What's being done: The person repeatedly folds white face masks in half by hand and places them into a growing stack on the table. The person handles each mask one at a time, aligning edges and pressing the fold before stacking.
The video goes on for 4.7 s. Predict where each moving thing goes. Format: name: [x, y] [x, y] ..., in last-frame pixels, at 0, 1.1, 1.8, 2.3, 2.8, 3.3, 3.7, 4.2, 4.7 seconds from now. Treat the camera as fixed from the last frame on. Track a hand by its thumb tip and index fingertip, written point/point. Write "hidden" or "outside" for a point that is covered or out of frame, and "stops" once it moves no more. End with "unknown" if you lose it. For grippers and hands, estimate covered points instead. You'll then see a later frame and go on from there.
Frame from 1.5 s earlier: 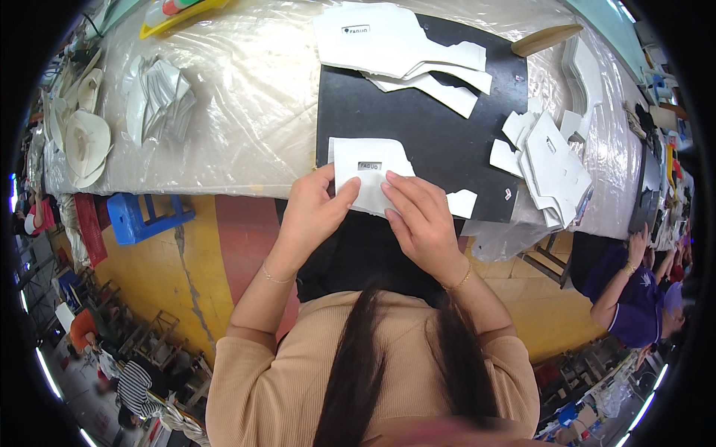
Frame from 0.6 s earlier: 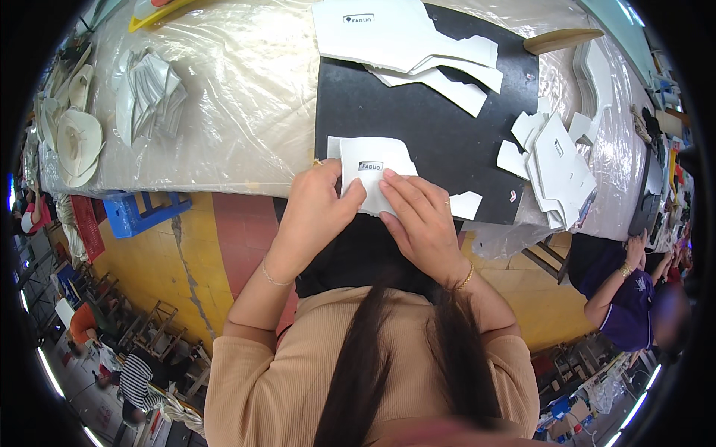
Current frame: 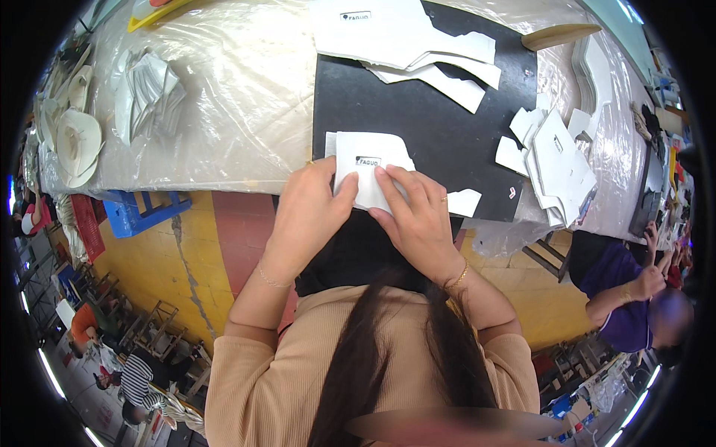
white cut panel with logo window: [374, 168] [371, 166] [354, 165] [364, 166] [372, 172] [378, 170] [373, 191] [574, 171] [574, 171]
white cut panel with logo window: [375, 28] [375, 28] [375, 28] [375, 28] [375, 28] [375, 28] [376, 27] [398, 88] [415, 159]
left hand: [352, 174]/[340, 177] [342, 168]/[323, 182] [344, 168]/[325, 182] [331, 172]/[306, 185] [331, 169]/[307, 174] [318, 126]/[292, 143] [334, 29]/[313, 31] [340, 86]/[335, 74] [392, 176]/[394, 169]
right hand: [377, 213]/[379, 172] [348, 227]/[359, 166] [343, 218]/[363, 143] [339, 227]/[328, 152] [383, 242]/[384, 174] [392, 201]/[425, 154] [407, 202]/[418, 177] [516, 182]/[540, 158] [410, 185]/[413, 168]

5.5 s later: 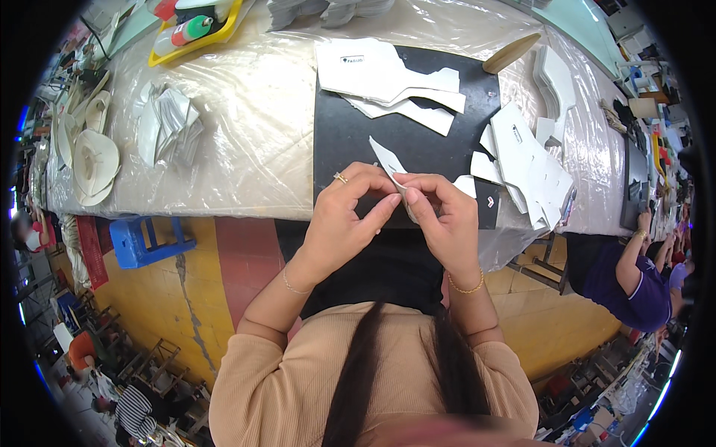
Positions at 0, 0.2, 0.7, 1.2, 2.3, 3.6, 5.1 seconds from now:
white cut panel with logo window: [395, 173] [394, 173] [391, 176] [390, 179] [387, 181] [402, 167] [430, 164]
grey-white backing piece with logo label: hidden hidden hidden hidden hidden [372, 185] [356, 187]
left hand: [394, 199]/[390, 191] [395, 197]/[389, 191] [391, 199]/[388, 193] [360, 201]/[361, 204] [362, 207]/[362, 206] [370, 187]/[376, 179] [328, 174]/[311, 141]
right hand: [409, 190]/[403, 184] [407, 189]/[401, 183] [403, 192]/[402, 189] [372, 209]/[376, 202] [396, 196]/[397, 194] [424, 173]/[423, 178] [462, 176]/[459, 176]

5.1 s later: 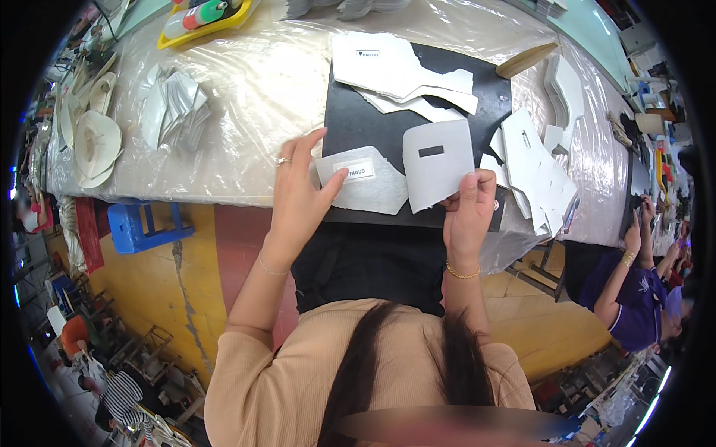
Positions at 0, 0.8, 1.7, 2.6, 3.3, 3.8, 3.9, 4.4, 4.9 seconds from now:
white cut panel with logo window: [439, 163] [367, 179] [367, 178] stops
grey-white backing piece with logo label: [364, 181] hidden [333, 157] [331, 153] hidden hidden hidden hidden hidden
left hand: [336, 166]/[321, 132] [341, 176]/[338, 171] [345, 173]/[350, 174] [350, 168]/[348, 179] [345, 175]/[338, 163] [343, 176]/[334, 168] [343, 175]/[333, 168] [344, 172]/[332, 171] [347, 171]/[330, 175]
right hand: [471, 177]/[467, 177] [392, 207]/[394, 197] [368, 214]/[378, 174] [391, 199]/[392, 188] [382, 201]/[379, 175] stops

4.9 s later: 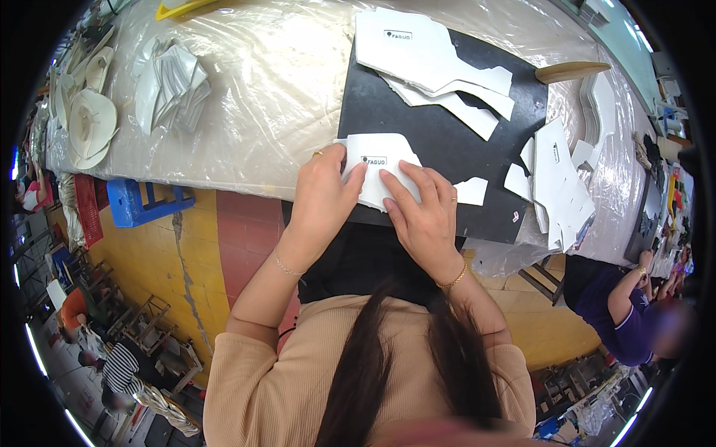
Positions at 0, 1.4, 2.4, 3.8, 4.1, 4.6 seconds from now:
white cut panel with logo window: [383, 171] [377, 168] [381, 174] [562, 199] [562, 199] hidden
white cut panel with logo window: [412, 50] [412, 50] [412, 50] [415, 132] [443, 141] [397, 153]
left hand: [363, 163]/[342, 166] [349, 163]/[324, 172] [349, 159]/[331, 164] [387, 163]/[386, 131] [421, 201]/[422, 156] [399, 169]/[385, 182]
right hand: [389, 203]/[385, 174] [347, 196]/[355, 145] [385, 236]/[409, 176] [473, 214]/[495, 191] [415, 197]/[423, 181] [404, 184]/[400, 168]

